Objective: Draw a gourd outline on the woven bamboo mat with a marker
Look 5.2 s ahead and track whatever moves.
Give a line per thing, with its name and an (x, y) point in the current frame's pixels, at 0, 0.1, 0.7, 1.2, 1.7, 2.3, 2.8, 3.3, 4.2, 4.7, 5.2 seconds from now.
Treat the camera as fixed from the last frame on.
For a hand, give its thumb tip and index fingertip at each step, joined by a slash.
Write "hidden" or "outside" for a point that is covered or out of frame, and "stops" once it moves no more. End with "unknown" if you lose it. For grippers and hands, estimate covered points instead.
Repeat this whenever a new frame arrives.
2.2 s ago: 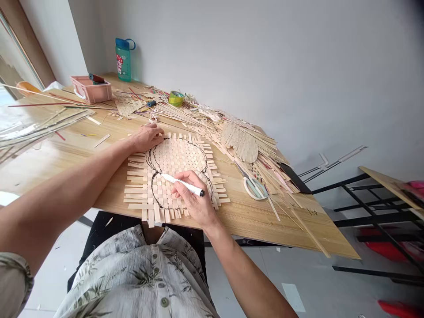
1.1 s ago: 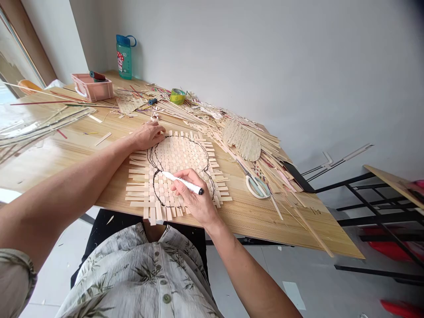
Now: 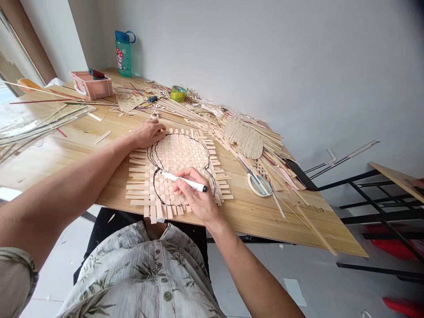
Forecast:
right hand: (176, 179)/(176, 179) (178, 178)/(177, 179) (175, 178)/(175, 179) (176, 180)/(176, 182) (178, 182)/(177, 184) (179, 182)/(178, 186) (179, 181)/(176, 184) (178, 182)/(176, 184) (177, 182)/(176, 185) (180, 184)/(178, 188) (180, 184)/(179, 187)

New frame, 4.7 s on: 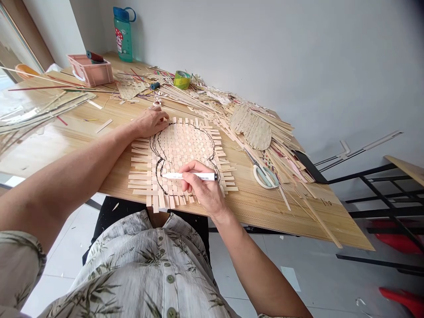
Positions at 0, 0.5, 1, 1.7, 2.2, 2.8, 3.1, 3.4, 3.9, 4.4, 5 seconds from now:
white marker with black end: (189, 176) (190, 176) (193, 177) (196, 178) (195, 178) (199, 179) (203, 178) (200, 178) (204, 178) stops
right hand: (183, 174)/(181, 178) (183, 173)/(182, 177) (185, 174)/(185, 179) (188, 175)/(187, 182) (187, 174)/(187, 180) (190, 177)/(190, 184) (193, 176)/(193, 184) (190, 176)/(192, 183) (195, 175)/(196, 185) stops

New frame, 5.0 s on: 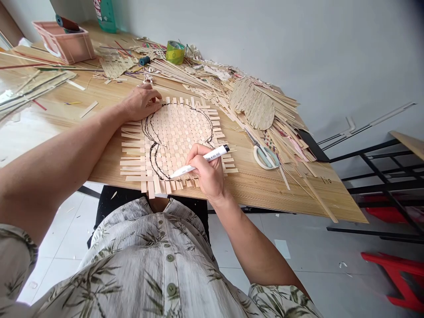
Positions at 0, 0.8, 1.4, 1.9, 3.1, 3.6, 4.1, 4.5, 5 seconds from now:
white marker with black end: (199, 163) (202, 162) (244, 151) (233, 161) (270, 145) (250, 124) (200, 117) (197, 120) (198, 125)
woven bamboo mat with gourd outline: (177, 143) (177, 144) (179, 146) (176, 147) (170, 151) (172, 154) (184, 162) (185, 161) (187, 159)
left hand: (162, 104)/(160, 100) (160, 104)/(160, 100) (158, 107)/(156, 100) (156, 107)/(145, 108) (165, 112)/(162, 104) (163, 113)/(160, 107) (159, 115)/(154, 114) (161, 127)/(156, 130) (161, 126)/(156, 129)
right hand: (188, 159)/(192, 169) (189, 160)/(196, 171) (236, 142)/(232, 147) (225, 155)/(223, 154) (265, 134)/(256, 136) (241, 117)/(240, 116) (193, 115)/(193, 118) (191, 117)/(193, 122) (191, 123)/(192, 126)

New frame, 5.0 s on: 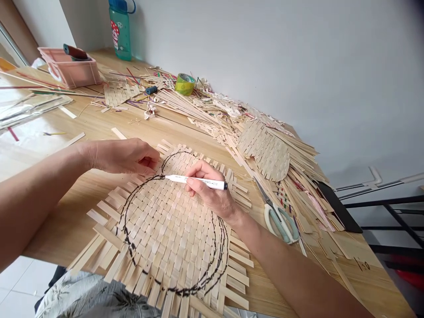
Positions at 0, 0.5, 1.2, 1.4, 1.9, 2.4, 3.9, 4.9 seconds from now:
white marker with black end: (195, 182) (196, 182) (195, 182) (194, 182) (198, 178) (195, 180) (196, 173) (197, 172)
right hand: (186, 179)/(188, 180) (186, 180)/(190, 181) (185, 179)/(188, 181) (185, 179)/(187, 181) (187, 175)/(192, 177) (185, 177)/(188, 179) (187, 170)/(189, 173) (188, 169)/(191, 171)

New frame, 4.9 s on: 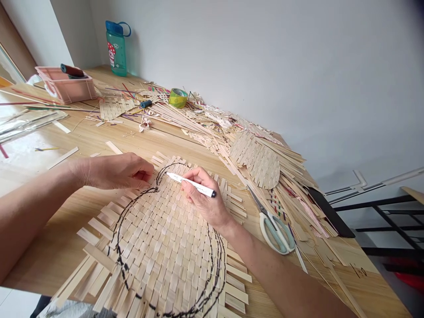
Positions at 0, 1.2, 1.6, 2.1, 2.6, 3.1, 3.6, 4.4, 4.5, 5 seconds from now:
white marker with black end: (191, 185) (194, 181) (195, 181) (198, 180) (200, 179) (203, 178) (206, 179) (218, 180) (215, 180) (223, 173)
right hand: (182, 182)/(185, 184) (183, 180)/(187, 181) (185, 177)/(189, 179) (187, 176)/(190, 177) (188, 176)/(193, 177) (191, 174)/(196, 177) (195, 172)/(199, 177) (205, 173)/(211, 177) (207, 173)/(210, 177) (214, 166)/(217, 170)

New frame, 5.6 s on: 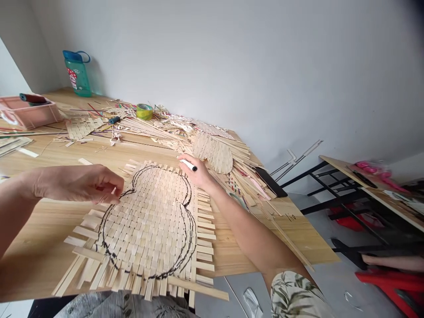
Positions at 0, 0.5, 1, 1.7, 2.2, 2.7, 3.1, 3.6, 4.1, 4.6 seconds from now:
white marker with black end: (188, 164) (196, 175) (214, 213) (230, 237) (218, 232) (222, 237) (225, 240) (221, 228) (207, 229) (200, 230)
woven bamboo mat with gourd outline: (151, 223) (150, 227) (146, 236) (139, 217) (138, 214) (140, 215) (140, 215) (135, 218) (134, 218) (133, 221)
left hand: (119, 201)/(104, 202) (114, 198)/(114, 198) (106, 193)/(86, 196) (105, 172)/(109, 160) (111, 168)/(112, 159) (115, 164)/(115, 158) unknown
right hand: (180, 164)/(176, 162) (187, 173)/(183, 170) (205, 213)/(200, 200) (217, 235)/(215, 221) (205, 232)/(205, 216) (211, 231)/(208, 219) (217, 234)/(216, 222) (215, 226)/(217, 222) (197, 223)/(200, 225) (190, 226)/(193, 225)

